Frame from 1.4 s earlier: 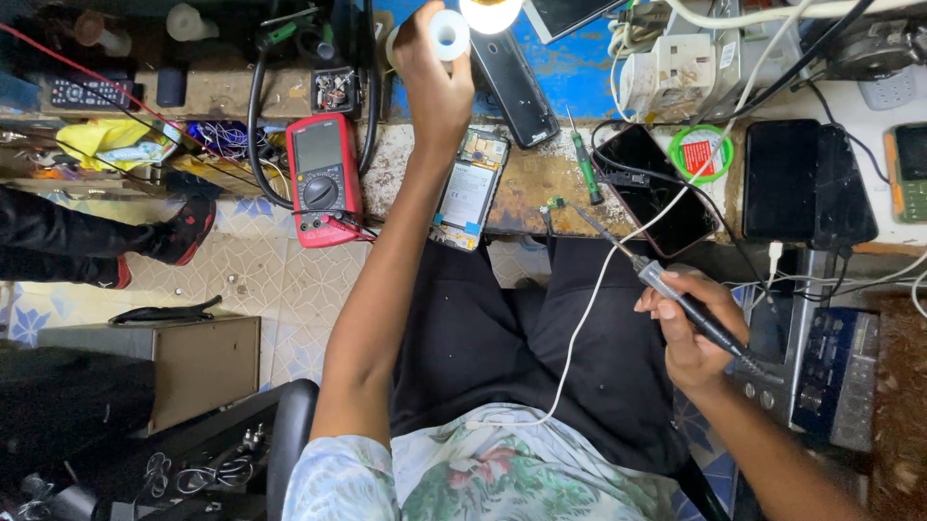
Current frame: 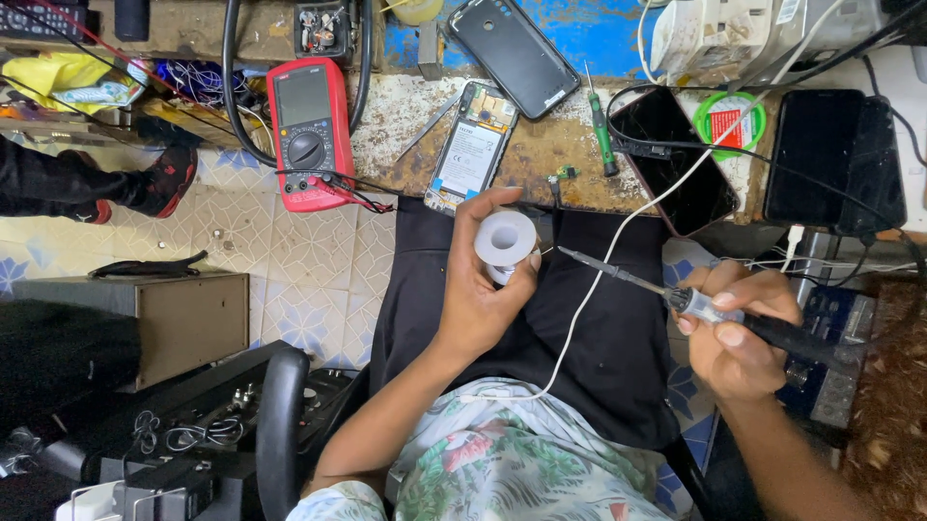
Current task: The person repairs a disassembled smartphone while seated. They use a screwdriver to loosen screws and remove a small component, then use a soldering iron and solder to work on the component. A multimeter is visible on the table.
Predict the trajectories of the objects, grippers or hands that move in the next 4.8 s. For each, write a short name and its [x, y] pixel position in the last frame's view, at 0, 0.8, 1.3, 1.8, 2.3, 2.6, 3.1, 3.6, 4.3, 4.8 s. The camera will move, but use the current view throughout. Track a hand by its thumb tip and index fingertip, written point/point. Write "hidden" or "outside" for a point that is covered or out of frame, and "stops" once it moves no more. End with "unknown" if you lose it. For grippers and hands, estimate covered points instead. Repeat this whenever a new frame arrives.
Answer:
white solder wire spool: [504, 242] [507, 242] [412, 185] [396, 96] [386, 104] [383, 120] stops
soldering iron with black handle: [705, 307] [701, 308] [712, 306] [744, 292] [842, 22] [828, 71] [690, 305] [689, 282] [674, 260] [675, 249]
left hand: [534, 257]/[514, 197] [532, 261]/[517, 201] [434, 194]/[409, 153] [395, 120]/[389, 72] [402, 157]/[390, 94] [483, 254]/[502, 232] [548, 230]/[569, 243] [556, 199]/[585, 228] [545, 206]/[572, 227] [551, 204]/[574, 217]
right hand: [721, 326]/[721, 306] [716, 328]/[716, 309] [723, 322]/[723, 302] [731, 302]/[746, 288] [743, 72]/[831, 3] [756, 122]/[810, 61] [662, 314]/[698, 294] [673, 304]/[699, 271] [651, 276]/[678, 234] [653, 264]/[676, 224]

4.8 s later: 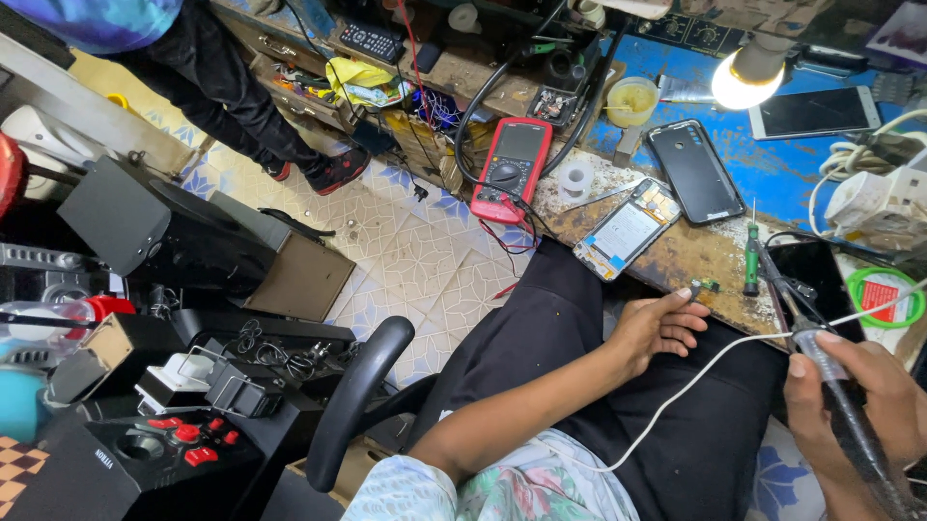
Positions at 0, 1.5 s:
soldering iron with black handle: [820, 356] [823, 333]

